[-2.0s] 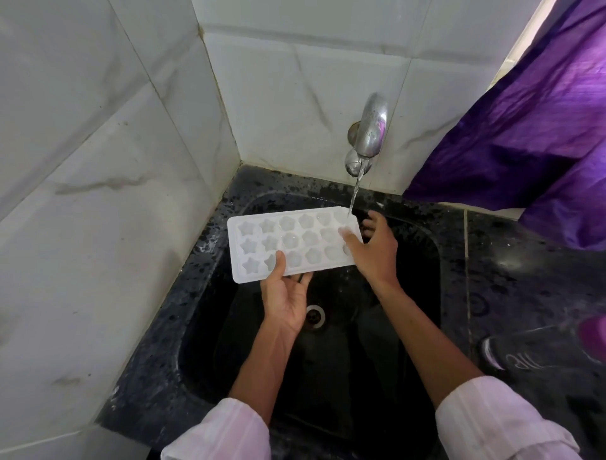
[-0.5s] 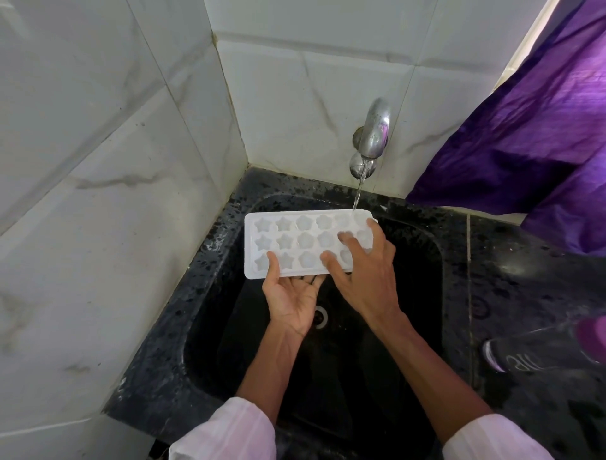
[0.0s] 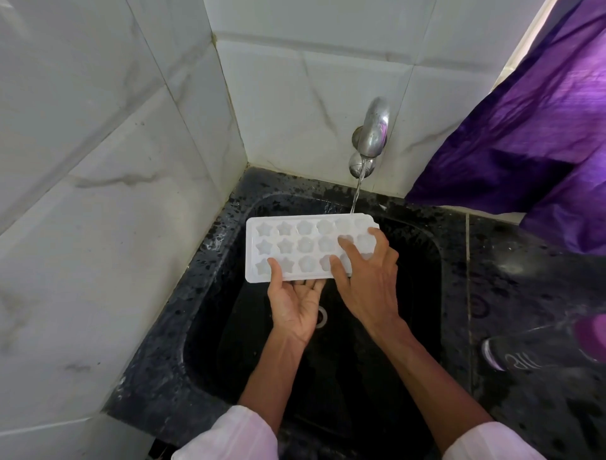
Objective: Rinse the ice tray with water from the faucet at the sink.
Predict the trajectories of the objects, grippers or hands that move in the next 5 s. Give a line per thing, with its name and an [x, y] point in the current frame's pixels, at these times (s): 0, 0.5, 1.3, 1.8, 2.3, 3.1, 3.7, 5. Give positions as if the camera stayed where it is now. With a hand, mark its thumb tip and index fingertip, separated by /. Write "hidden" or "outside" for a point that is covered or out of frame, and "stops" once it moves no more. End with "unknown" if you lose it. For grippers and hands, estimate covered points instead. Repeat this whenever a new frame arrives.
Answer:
white plastic ice tray: [312, 248] [307, 238] [314, 227] [297, 220] [302, 236] [349, 237] [337, 228] [358, 234]
left hand: [278, 254]/[299, 247] [294, 249]/[296, 237] [315, 250]/[300, 228] [295, 241]/[294, 228] [274, 245]/[285, 238] [313, 243]/[333, 241] [302, 236]/[322, 233] [322, 236]/[340, 234]
right hand: [333, 261]/[342, 242] [329, 247]/[342, 227] [291, 258]/[303, 251] [299, 246]/[316, 238] [331, 250]/[349, 236] [360, 251]/[361, 236] [349, 239]/[347, 222] [352, 259]/[349, 226]

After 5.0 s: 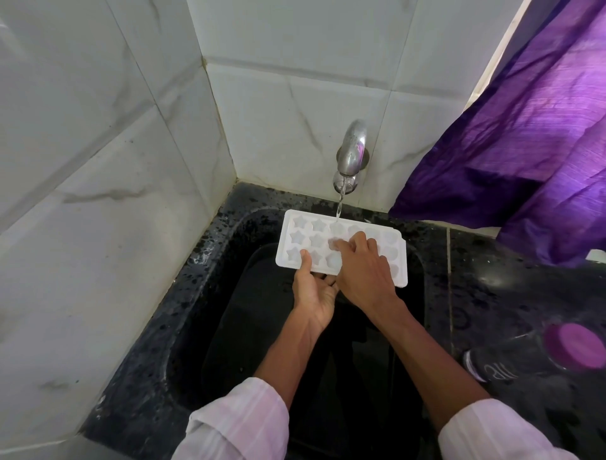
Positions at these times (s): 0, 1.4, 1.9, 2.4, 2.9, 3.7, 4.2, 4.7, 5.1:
white plastic ice tray: [342, 248] [344, 248] [356, 251] [358, 257] [347, 261] [346, 268] [364, 266] [370, 249] [374, 253]
left hand: [307, 250]/[325, 248] [307, 250]/[326, 249] [318, 248]/[338, 249] [322, 253]/[342, 255] [308, 258]/[338, 258] [288, 262]/[291, 259] [309, 261]/[315, 260] [314, 248]/[319, 247] [318, 253]/[324, 250]
right hand: [336, 272]/[333, 240] [343, 264]/[341, 237] [337, 257]/[328, 234] [326, 265]/[332, 239] [329, 274]/[322, 245] [327, 298]/[317, 259] [351, 296]/[339, 259] [345, 289]/[343, 248] [340, 277]/[331, 251]

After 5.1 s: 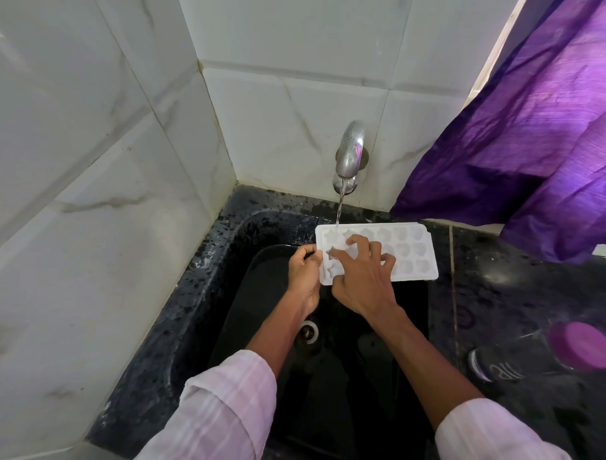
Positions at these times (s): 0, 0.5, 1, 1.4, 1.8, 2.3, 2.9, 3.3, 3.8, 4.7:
white plastic ice tray: [376, 253] [369, 249] [360, 248] [307, 260] [285, 272] [298, 281] [322, 273] [338, 250] [352, 229] [372, 227]
left hand: [320, 255]/[325, 252] [315, 250]/[320, 248] [309, 252]/[313, 248] [284, 261]/[289, 262] [296, 300]/[297, 292] [312, 315]/[320, 307] [269, 277]/[272, 274] [289, 264]/[287, 257] [302, 250]/[301, 244] [319, 241]/[318, 235]
right hand: [341, 279]/[333, 253] [336, 279]/[327, 247] [327, 282]/[318, 251] [313, 285]/[313, 284] [284, 291]/[270, 290] [301, 296]/[278, 298] [342, 286]/[344, 285] [362, 262]/[369, 263] [380, 253]/[416, 243] [331, 276]/[328, 242]

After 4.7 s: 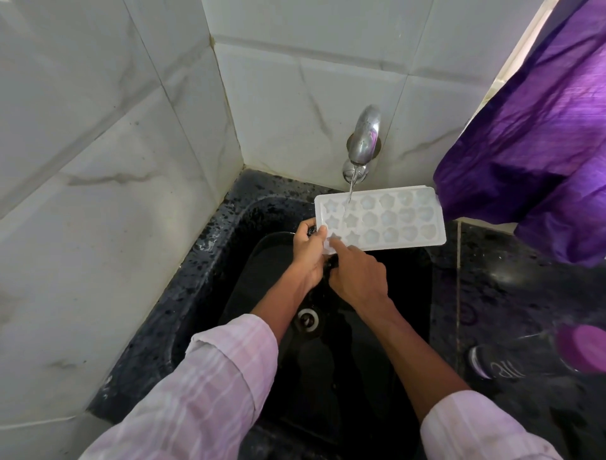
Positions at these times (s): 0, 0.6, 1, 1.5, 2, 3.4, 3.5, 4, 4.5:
white plastic ice tray: [380, 219] [348, 219] [324, 235] [327, 244] [320, 238] [311, 239] [310, 240] [305, 241] [311, 240]
left hand: [325, 230]/[325, 224] [301, 236]/[299, 234] [302, 259]/[292, 254] [299, 274]/[286, 265] [288, 266]/[276, 256] [269, 265]/[261, 261] [268, 264]/[260, 259] [261, 263]/[254, 261] [264, 260]/[257, 258]
right hand: [335, 266]/[334, 232] [321, 269]/[319, 245] [335, 266]/[341, 241] [339, 279]/[333, 251] [329, 289]/[327, 246] [337, 278]/[330, 237] [337, 278]/[330, 241] [349, 278]/[337, 246] [351, 277]/[344, 233]

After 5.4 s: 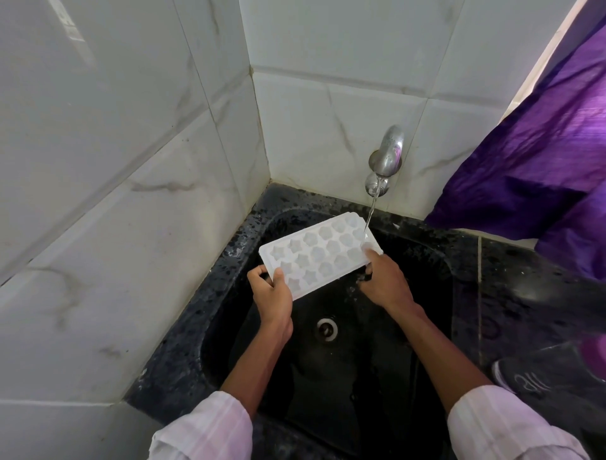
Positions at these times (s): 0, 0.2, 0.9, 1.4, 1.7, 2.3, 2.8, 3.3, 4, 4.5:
white plastic ice tray: [321, 254] [321, 256] [314, 280] [317, 291] [338, 285] [386, 258] [355, 267] [338, 258] [309, 267] [324, 267]
left hand: [276, 269]/[270, 268] [277, 269]/[271, 268] [292, 298]/[283, 293] [290, 322]/[293, 333] [302, 312]/[303, 325] [340, 306]/[346, 299] [312, 251]/[332, 261] [298, 272]/[303, 261] [272, 265]/[277, 251] [279, 272]/[285, 262]
right hand: [360, 283]/[366, 244] [360, 281]/[363, 245] [339, 283]/[333, 279] [344, 261]/[314, 266] [359, 269]/[339, 265] [390, 260]/[389, 244] [357, 290]/[350, 262] [388, 283]/[392, 255] [380, 185]/[375, 197] [377, 187]/[372, 180]

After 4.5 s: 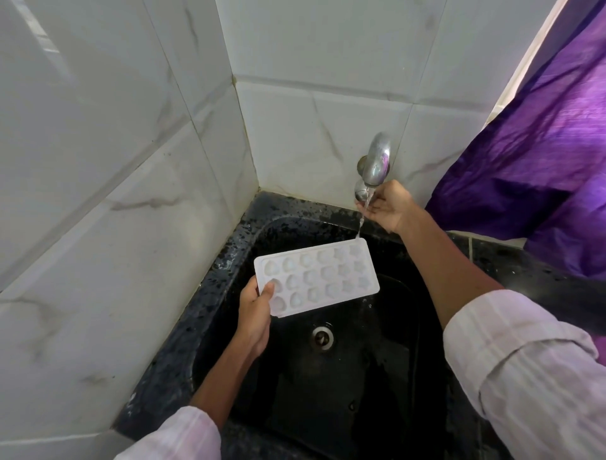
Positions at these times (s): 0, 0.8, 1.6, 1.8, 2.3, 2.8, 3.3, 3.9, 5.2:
white plastic ice tray: [317, 277] [321, 274] [350, 257] [349, 255] [347, 247] [346, 260] [334, 296] [346, 302] [346, 319]
left hand: [272, 284]/[277, 274] [276, 281]/[281, 271] [285, 250]/[308, 254] [275, 243]/[304, 244] [274, 244]/[297, 243] [281, 259]/[293, 245] [274, 293]/[271, 264] [284, 289]/[280, 275] [276, 299]/[273, 298]
right hand: [368, 193]/[362, 186] [382, 206]/[371, 215] [412, 243]/[397, 239] [413, 245]/[402, 236] [410, 246]/[403, 229] [399, 264]/[397, 247] [408, 303]/[400, 291] [406, 299]/[408, 287] [414, 316]/[413, 306]

